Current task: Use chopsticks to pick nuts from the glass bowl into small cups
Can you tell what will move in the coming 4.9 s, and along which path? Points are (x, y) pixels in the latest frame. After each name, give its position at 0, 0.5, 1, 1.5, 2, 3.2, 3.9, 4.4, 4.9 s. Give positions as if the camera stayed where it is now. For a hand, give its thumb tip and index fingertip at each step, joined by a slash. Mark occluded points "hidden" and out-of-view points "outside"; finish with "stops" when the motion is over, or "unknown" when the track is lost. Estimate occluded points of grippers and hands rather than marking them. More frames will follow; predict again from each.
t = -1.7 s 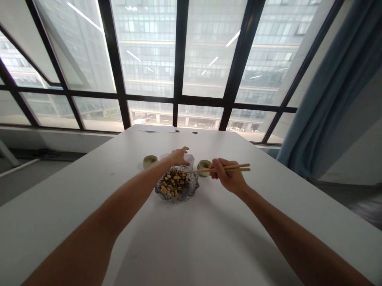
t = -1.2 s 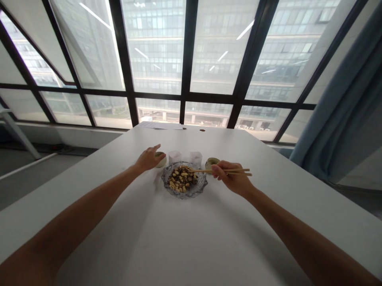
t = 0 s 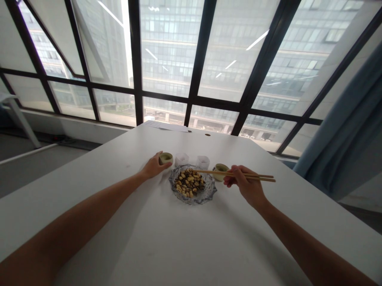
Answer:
pair of wooden chopsticks: (234, 175) (241, 176) (236, 195) (237, 194) (247, 179) (273, 163) (260, 168) (266, 167) (237, 178)
small dark nut: hidden (194, 167) (197, 164) (198, 163) (191, 168) (228, 164) hidden hidden hidden
left hand: (171, 163)/(163, 151) (172, 163)/(164, 153) (170, 166)/(166, 153) (168, 166)/(165, 152) (170, 163)/(162, 152) (224, 180)/(219, 164) (222, 183)/(221, 166) (205, 160)/(204, 153) (171, 158)/(164, 148)
right hand: (232, 166)/(228, 174) (232, 168)/(230, 177) (221, 190)/(221, 192) (221, 189)/(221, 190) (235, 171)/(232, 179) (263, 154)/(261, 165) (251, 162)/(252, 173) (263, 152)/(251, 166) (231, 166)/(227, 178)

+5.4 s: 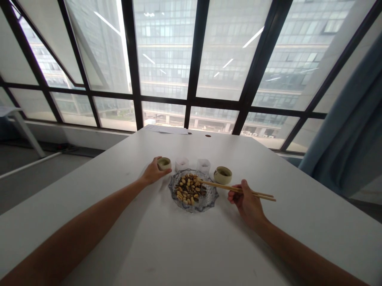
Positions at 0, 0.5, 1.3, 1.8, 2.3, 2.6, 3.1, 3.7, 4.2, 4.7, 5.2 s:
pair of wooden chopsticks: (236, 190) (234, 188) (236, 190) (235, 202) (242, 184) (217, 166) (217, 176) (221, 180) (219, 188) (218, 187) (229, 182)
small tan nut: hidden hidden hidden (194, 182) (199, 167) (187, 158) hidden hidden hidden hidden hidden
left hand: (171, 170)/(162, 158) (170, 174)/(164, 158) (171, 173)/(165, 158) (172, 165)/(165, 153) (185, 167)/(185, 151) (185, 167)/(186, 150) (184, 164)/(182, 154) (169, 167)/(161, 155) stops
right hand: (241, 179)/(234, 188) (241, 178)/(232, 186) (242, 180)/(232, 187) (235, 193)/(226, 198) (247, 174)/(234, 180) (215, 159)/(209, 166) (210, 169)/(210, 180) (212, 171)/(215, 186) (207, 184)/(213, 194) (206, 184)/(211, 192) (225, 172)/(222, 181)

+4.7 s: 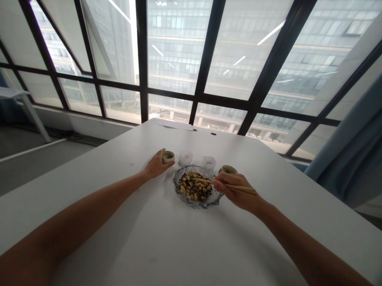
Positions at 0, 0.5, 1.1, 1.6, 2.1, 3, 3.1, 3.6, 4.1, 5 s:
pair of wooden chopsticks: (224, 185) (237, 180) (240, 202) (237, 211) (258, 185) (253, 178) (264, 179) (234, 182) (236, 189) (232, 187)
left hand: (173, 162)/(166, 149) (173, 162)/(166, 149) (173, 162)/(166, 149) (174, 164)/(168, 149) (187, 157)/(180, 144) (211, 168)/(214, 150) (210, 167)/(212, 151) (175, 151)/(173, 144) (173, 162)/(166, 149) (173, 162)/(166, 150)
right hand: (212, 180)/(216, 190) (234, 171)/(229, 179) (239, 191)/(232, 198) (232, 202)/(225, 210) (255, 177)/(246, 180) (248, 170)/(241, 176) (259, 167)/(248, 177) (221, 174)/(222, 186) (223, 178)/(227, 194) (219, 181)/(222, 194)

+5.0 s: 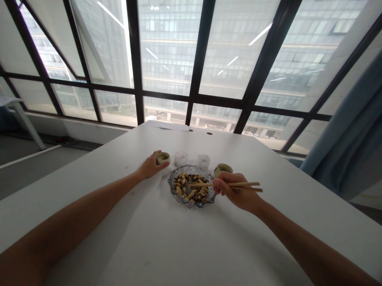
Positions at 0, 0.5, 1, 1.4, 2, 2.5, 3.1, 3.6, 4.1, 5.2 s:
pair of wooden chopsticks: (226, 185) (222, 188) (224, 187) (225, 185) (222, 189) (228, 183) (234, 173) (255, 164) (265, 163) (250, 171)
small dark nut: hidden hidden hidden hidden hidden hidden (189, 171) (216, 158) hidden hidden
left hand: (169, 163)/(162, 151) (169, 163)/(162, 152) (169, 163)/(162, 152) (169, 163)/(162, 151) (169, 163)/(162, 152) (169, 163)/(163, 152) (169, 167)/(165, 154) (189, 159)/(182, 146) (225, 184)/(223, 166) (187, 155)/(186, 148)

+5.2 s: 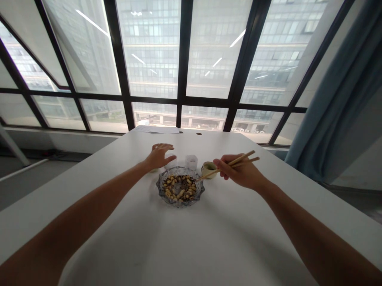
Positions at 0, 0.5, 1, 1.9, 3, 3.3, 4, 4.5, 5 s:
pair of wooden chopsticks: (228, 167) (218, 177) (217, 166) (215, 181) (210, 191) (210, 189) (214, 179) stops
left hand: (176, 157)/(175, 150) (157, 160)/(154, 154) (161, 164)/(152, 156) (161, 165)/(154, 156) (163, 171)/(158, 157) (163, 170)/(159, 157) (163, 170)/(157, 157) (163, 169)/(156, 157) (165, 161)/(158, 151)
right hand: (213, 160)/(220, 173) (204, 175)/(213, 185) (215, 155)/(214, 165) (214, 172)/(210, 179) (199, 187)/(200, 191) (198, 186)/(199, 188) (213, 170)/(209, 178) stops

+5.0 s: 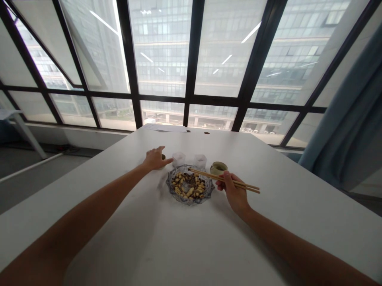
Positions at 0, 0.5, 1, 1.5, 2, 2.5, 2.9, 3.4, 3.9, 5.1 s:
pair of wooden chopsticks: (226, 180) (225, 180) (237, 171) (235, 177) (245, 170) (219, 179) (224, 180) (221, 182) (221, 180) (229, 169)
small dark nut: (190, 168) (191, 168) (204, 156) (205, 159) hidden hidden hidden hidden hidden hidden
left hand: (173, 160)/(165, 149) (179, 165)/(184, 150) (194, 160)/(192, 147) (201, 166)/(205, 149) (196, 159)/(194, 149) (165, 158)/(160, 151) (166, 159)/(158, 152) (166, 159)/(159, 152) (166, 160)/(159, 153) (170, 167)/(163, 155)
right hand: (224, 171)/(219, 177) (225, 172)/(219, 178) (238, 163)/(230, 169) (227, 170)/(225, 174) (238, 153)/(233, 172) (210, 172)/(210, 183) (215, 171)/(216, 185) (208, 176)/(214, 187) (211, 173)/(213, 185) (227, 159)/(224, 168)

